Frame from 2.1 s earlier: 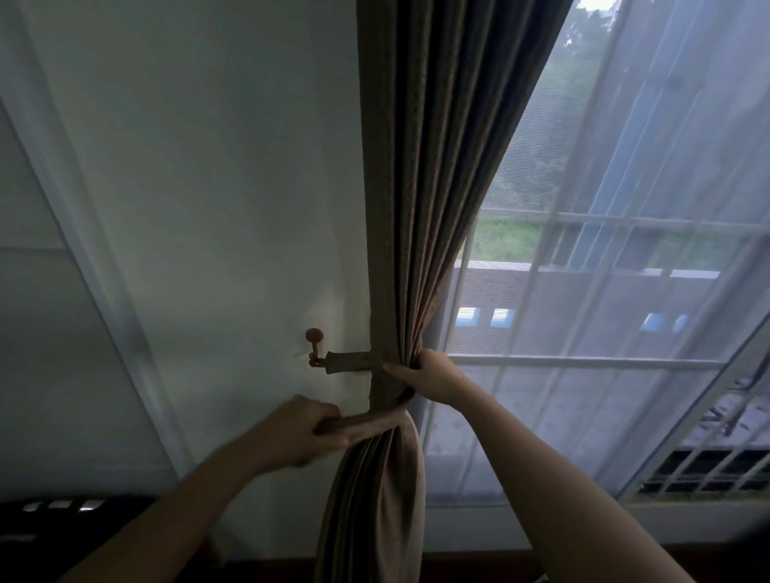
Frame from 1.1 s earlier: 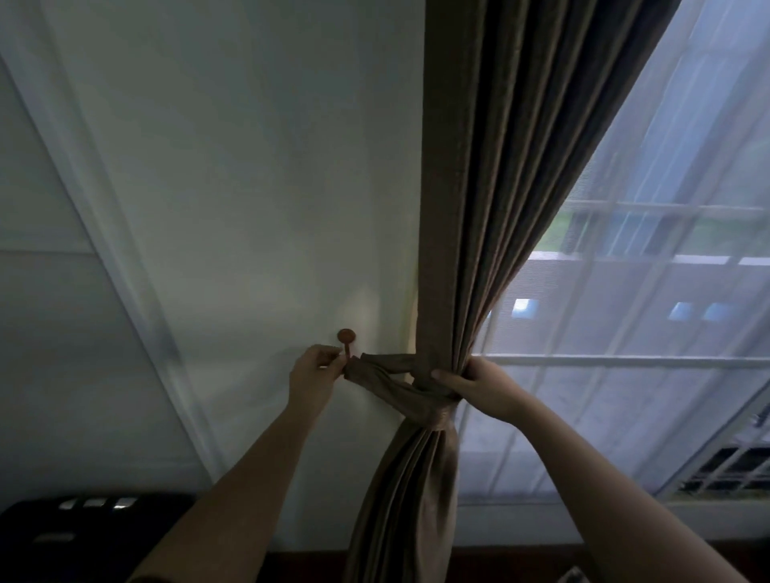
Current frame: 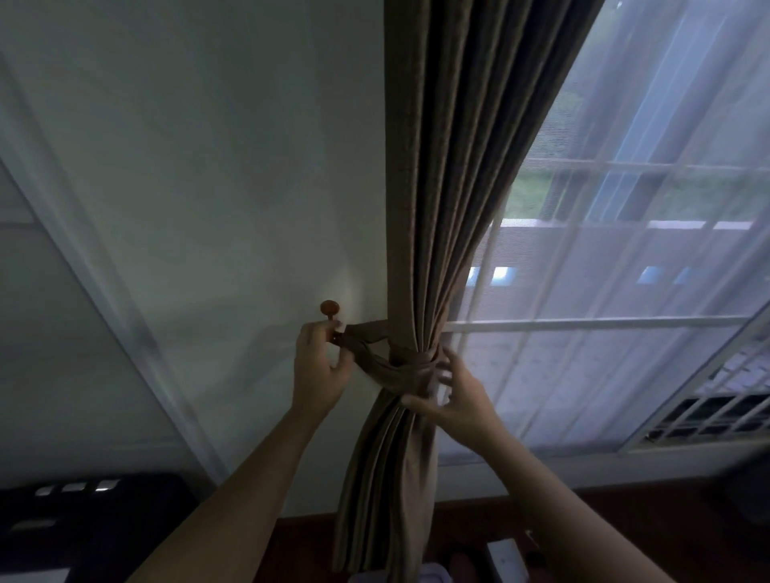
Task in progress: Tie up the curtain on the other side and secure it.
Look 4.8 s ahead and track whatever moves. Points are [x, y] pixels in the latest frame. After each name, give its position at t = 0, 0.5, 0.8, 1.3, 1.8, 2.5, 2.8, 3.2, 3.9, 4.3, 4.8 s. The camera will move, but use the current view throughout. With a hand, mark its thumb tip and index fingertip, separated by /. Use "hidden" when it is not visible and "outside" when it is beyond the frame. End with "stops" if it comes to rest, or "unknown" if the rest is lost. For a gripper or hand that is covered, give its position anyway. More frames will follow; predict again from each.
brown pleated curtain: [431, 240] [410, 258] [412, 260] [409, 257] [409, 248] [406, 270] [344, 285] [339, 290] [391, 279] [380, 283] [376, 289]
brown fabric tieback: [391, 373] [397, 366] [407, 366] [411, 362] [408, 368] [384, 365] stops
left hand: [349, 346]/[341, 327] [387, 363]/[366, 371] [398, 375]/[391, 367] [412, 369]/[409, 371] [410, 368]/[387, 370] [381, 405]/[376, 387] [332, 397]/[327, 394] [328, 398]/[318, 384] [396, 413]/[380, 378] [386, 405]/[361, 386] [383, 446]/[343, 418]
right hand: [403, 402]/[433, 347] [384, 411]/[399, 385] [419, 401]/[414, 392] [431, 355]/[427, 337] [431, 356]/[425, 352] [416, 427]/[399, 381] [351, 427]/[338, 396] [353, 431]/[338, 387] [417, 411]/[399, 374] [398, 392]/[396, 383] [425, 421]/[427, 410]

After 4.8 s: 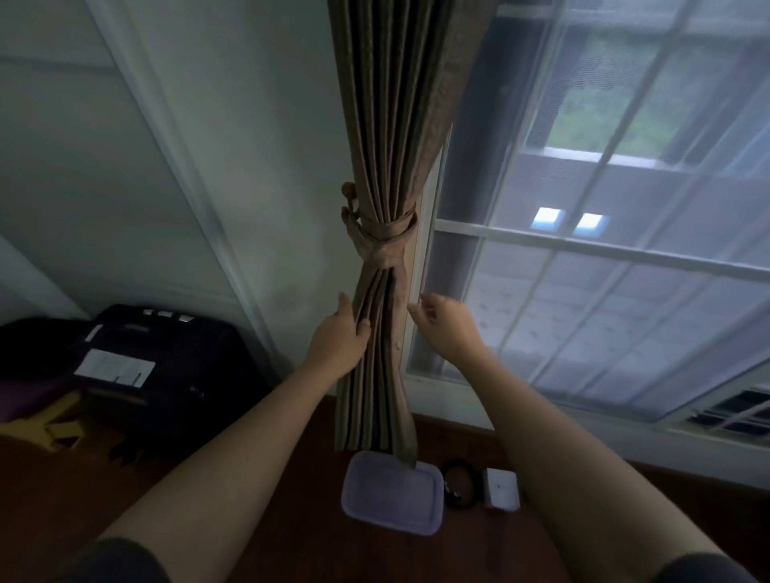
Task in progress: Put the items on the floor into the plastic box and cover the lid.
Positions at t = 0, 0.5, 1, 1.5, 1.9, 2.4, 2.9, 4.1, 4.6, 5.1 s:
brown pleated curtain: [387, 168] [339, 370] stops
purple plastic box: [392, 495] [392, 495] [392, 495] [392, 495] [393, 497] [419, 550] [487, 577] stops
purple plastic lid: [392, 493] [392, 493] [392, 493] [392, 493] [393, 495] [420, 549] [488, 577] [487, 577] [501, 577] [453, 577]
left hand: [366, 315]/[339, 286] [387, 453]/[373, 418] [424, 552]/[401, 520] [391, 531]/[376, 520] [354, 488]/[336, 483] [378, 539]/[370, 530] [446, 569]/[433, 556] [457, 529]/[444, 517] [458, 527]/[449, 520] [429, 547]/[431, 527]
right hand: [409, 304]/[420, 301] [454, 480]/[472, 457] [511, 576]/[531, 539] [451, 549]/[465, 524] [427, 512]/[440, 494] [461, 574]/[472, 554] outside/[542, 582] outside/[547, 576] [553, 578]/[558, 562] [486, 529]/[491, 504]

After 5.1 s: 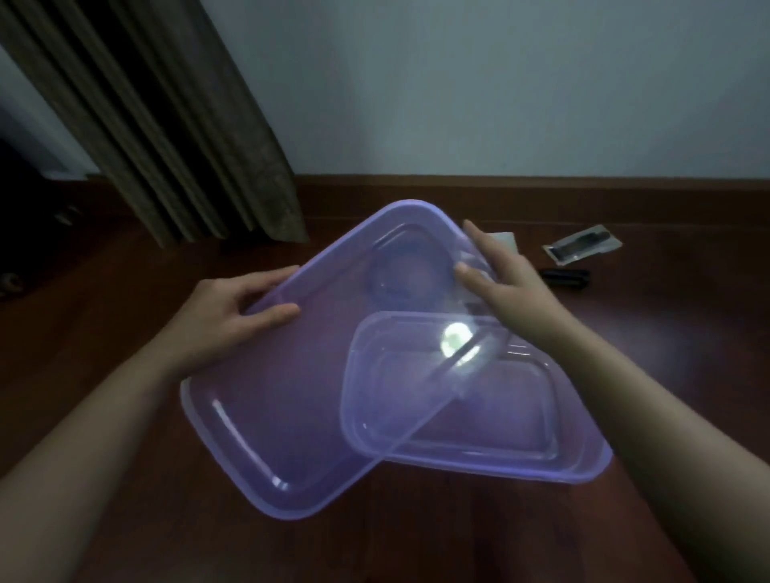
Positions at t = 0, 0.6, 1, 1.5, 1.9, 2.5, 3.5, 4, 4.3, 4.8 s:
purple plastic box: [475, 399] [475, 399] [475, 399] [475, 399] [475, 399] [468, 398] [457, 399] [456, 403] stops
purple plastic lid: [343, 358] [271, 375] [283, 367] [303, 345] stops
coiled black belt: [409, 274] [409, 274] [409, 274] [410, 275] [407, 277] [484, 377] [521, 392] stops
small white carton: [496, 250] [496, 250] [496, 250] [496, 250] [496, 250] [496, 250] [496, 250] [496, 250] [484, 266] [485, 310]
left hand: [286, 311]/[293, 273] [225, 362]/[214, 362] [244, 341]/[219, 333] [389, 304]/[390, 263] [391, 304]/[390, 291] [456, 411]/[442, 406] [496, 376]/[486, 337] [497, 286]/[484, 274] [464, 289]/[483, 257] [446, 344]/[459, 304]
right hand: [445, 263]/[455, 222] [471, 342]/[488, 304] [525, 338]/[553, 305] [562, 363]/[554, 317] [568, 362]/[553, 316] [571, 341]/[550, 326] [553, 373]/[549, 328] stops

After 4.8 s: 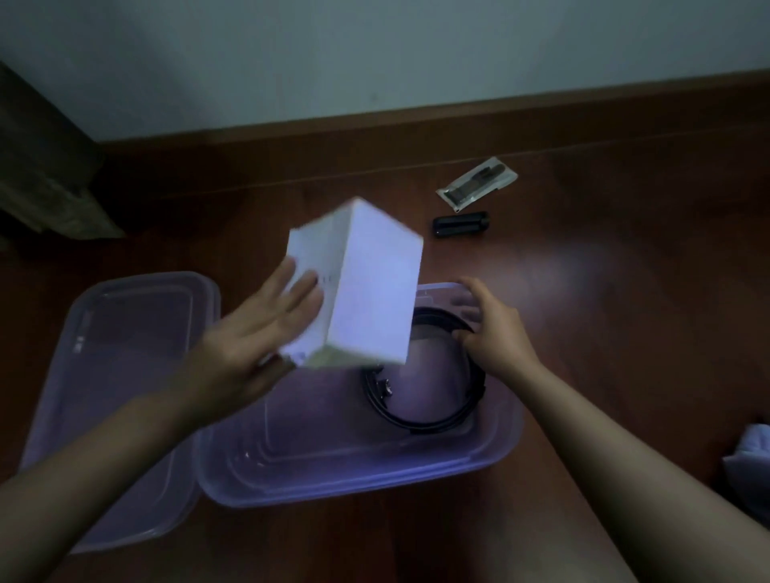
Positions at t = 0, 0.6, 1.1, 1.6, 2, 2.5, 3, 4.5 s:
purple plastic box: [355, 403] [363, 391] [359, 395] [359, 386] [359, 386] [356, 396] [355, 398] [361, 385]
small white carton: [355, 286] [299, 365] [293, 372] stops
small black oblong gadget: [460, 224] [460, 224] [460, 224] [455, 225] [467, 218] [408, 356] [413, 363] [424, 371]
left hand: [305, 345]/[314, 286] [203, 431]/[278, 366] [359, 342]/[346, 286] [411, 324]/[389, 280] [411, 317]/[398, 260] [362, 292]/[366, 274] [352, 292]/[354, 282] [356, 281]/[352, 292]
right hand: [461, 333]/[453, 281] [460, 333]/[452, 282] [441, 294]/[441, 280] [466, 242]/[458, 206] [466, 221]/[478, 210] [410, 373]/[421, 317] [412, 373]/[422, 319] [454, 201]/[459, 176]

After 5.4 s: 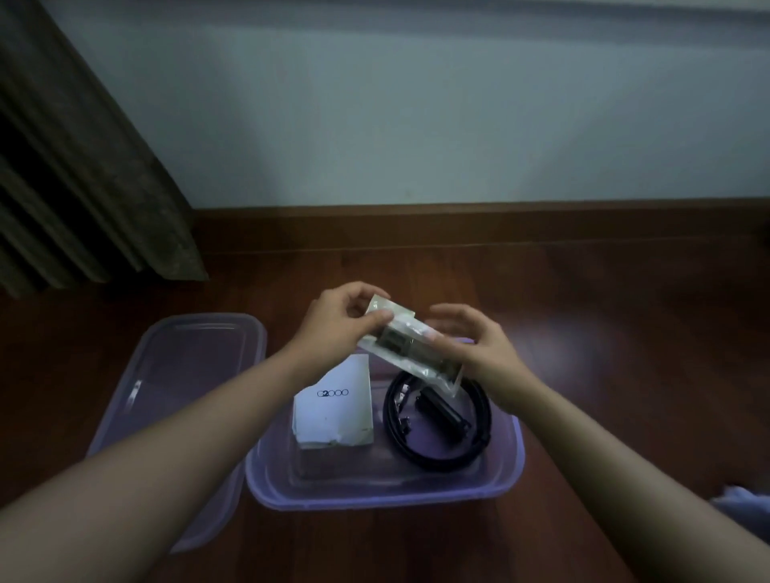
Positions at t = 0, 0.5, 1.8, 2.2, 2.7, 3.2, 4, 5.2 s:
purple plastic box: [385, 433] [385, 433] [385, 433] [385, 433] [385, 433] [385, 433] [385, 433] [377, 418]
purple plastic lid: [180, 403] [180, 403] [180, 403] [180, 403] [193, 427] [91, 472] [340, 401] [379, 411]
clear packet with dark strap: [411, 346] [433, 371] [414, 374] stops
left hand: [390, 312]/[388, 297] [413, 379]/[406, 360] [362, 424]/[344, 360] [182, 372]/[159, 360] [118, 448]/[82, 453] outside [310, 340]/[307, 320] [282, 329]/[270, 380]
right hand: [427, 337]/[433, 312] [462, 364]/[461, 355] [434, 384]/[439, 364] [297, 385]/[301, 348] [183, 488]/[203, 424] [84, 461]/[129, 395] [472, 335]/[479, 363] [473, 372]/[483, 384]

